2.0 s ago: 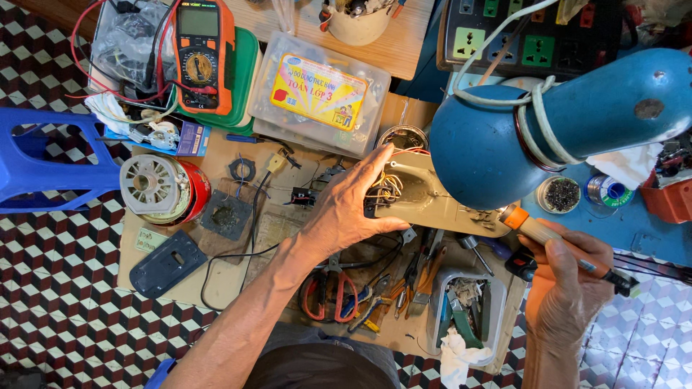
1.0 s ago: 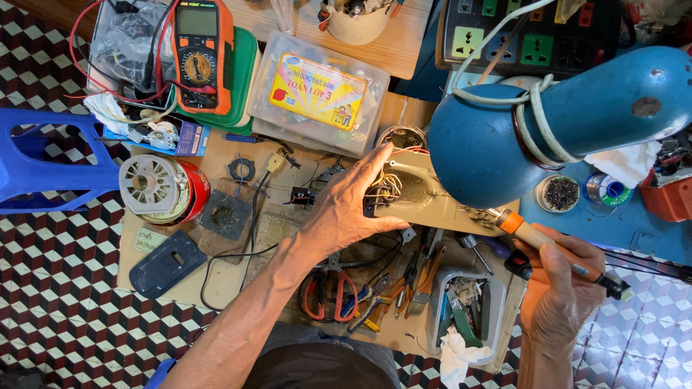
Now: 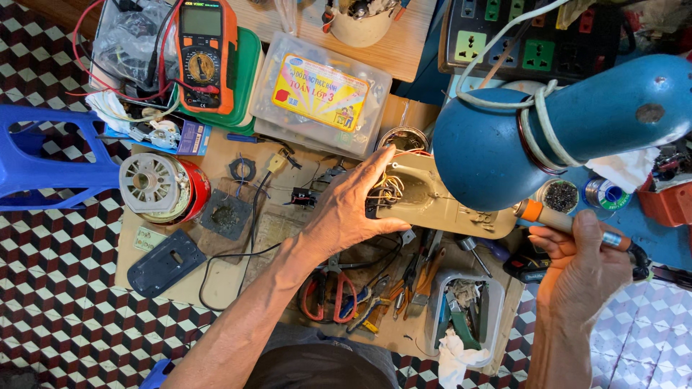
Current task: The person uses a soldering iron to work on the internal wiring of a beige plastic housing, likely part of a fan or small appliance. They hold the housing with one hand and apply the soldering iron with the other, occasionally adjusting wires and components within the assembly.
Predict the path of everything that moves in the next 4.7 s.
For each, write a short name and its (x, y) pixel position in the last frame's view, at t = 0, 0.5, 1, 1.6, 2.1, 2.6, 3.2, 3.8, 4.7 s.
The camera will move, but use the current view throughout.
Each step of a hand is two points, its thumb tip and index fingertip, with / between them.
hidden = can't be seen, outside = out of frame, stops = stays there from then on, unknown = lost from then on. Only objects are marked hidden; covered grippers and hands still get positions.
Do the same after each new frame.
orange and grey soldering iron: (560, 221) (559, 222) (553, 220) (548, 214) (551, 214) (550, 219) (547, 216) (554, 221) (557, 220)
right hand: (586, 216)/(571, 220) (581, 211)/(567, 218) (576, 213)/(568, 211) (574, 208)/(565, 216) (577, 209)/(566, 214) (577, 215)/(567, 220) (573, 213)/(564, 220) (579, 219)/(567, 223) (578, 217)/(567, 221)

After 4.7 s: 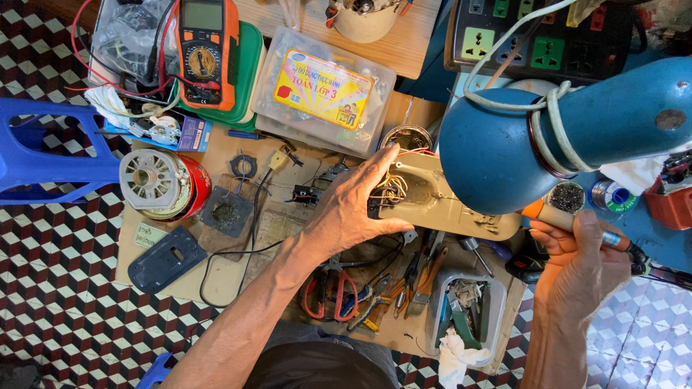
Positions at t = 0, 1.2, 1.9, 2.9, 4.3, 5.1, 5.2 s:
orange and grey soldering iron: (561, 220) (549, 254) (501, 247) (491, 242) (496, 239) (546, 294) (558, 309)
left hand: (409, 231)/(392, 144) (419, 158)/(425, 137) (416, 139)/(424, 132) (430, 138)/(432, 126) (401, 136)/(405, 136) (402, 235)/(398, 230) (412, 230)/(405, 215)
right hand: (582, 218)/(571, 221) (574, 271)/(576, 267) (513, 262)/(517, 255) (504, 257)/(505, 250) (508, 254)/(513, 254) (556, 319)/(564, 304) (572, 337)/(580, 324)

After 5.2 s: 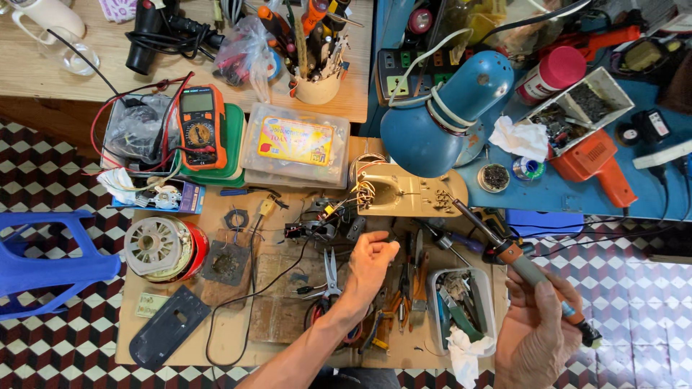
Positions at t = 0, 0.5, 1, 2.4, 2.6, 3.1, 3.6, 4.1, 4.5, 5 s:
orange and grey soldering iron: (528, 269) (545, 252) (543, 232) (508, 236) (508, 232) (491, 229) (490, 232) (486, 227) (484, 226) (519, 226)
left hand: (395, 244)/(386, 235) (378, 215)/(355, 207) (335, 207)/(365, 190) (385, 233)/(374, 216) (388, 230)/(377, 219) (385, 234)/(377, 228) (395, 237)/(387, 227) (393, 235)/(388, 228) (394, 236)/(388, 228) (390, 234)/(384, 225)
right hand: (545, 287)/(550, 278) (570, 266)/(573, 264) (570, 238)/(571, 239) (531, 243)/(530, 234) (527, 239)/(527, 229) (505, 231)/(516, 226) (502, 230)/(518, 229) (500, 221)/(513, 220) (497, 218)/(506, 220) (540, 221)/(550, 223)

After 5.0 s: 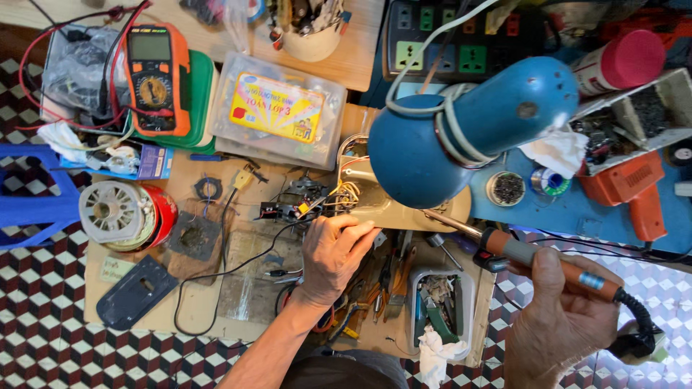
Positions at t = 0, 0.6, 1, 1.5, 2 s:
orange and grey soldering iron: (522, 252) (540, 264) (536, 270) (535, 298) (533, 314)
beige plastic housing with wires: (402, 209) (403, 200) (369, 194) (400, 198) (349, 176)
left hand: (375, 231)/(369, 223) (409, 223)/(406, 216) (417, 167)/(425, 151) (406, 221)/(412, 209) (412, 162)/(403, 160)
right hand: (548, 253)/(558, 256) (558, 278)/(567, 277) (555, 286)/(567, 284) (566, 313)/(560, 310) (558, 332)/(556, 328)

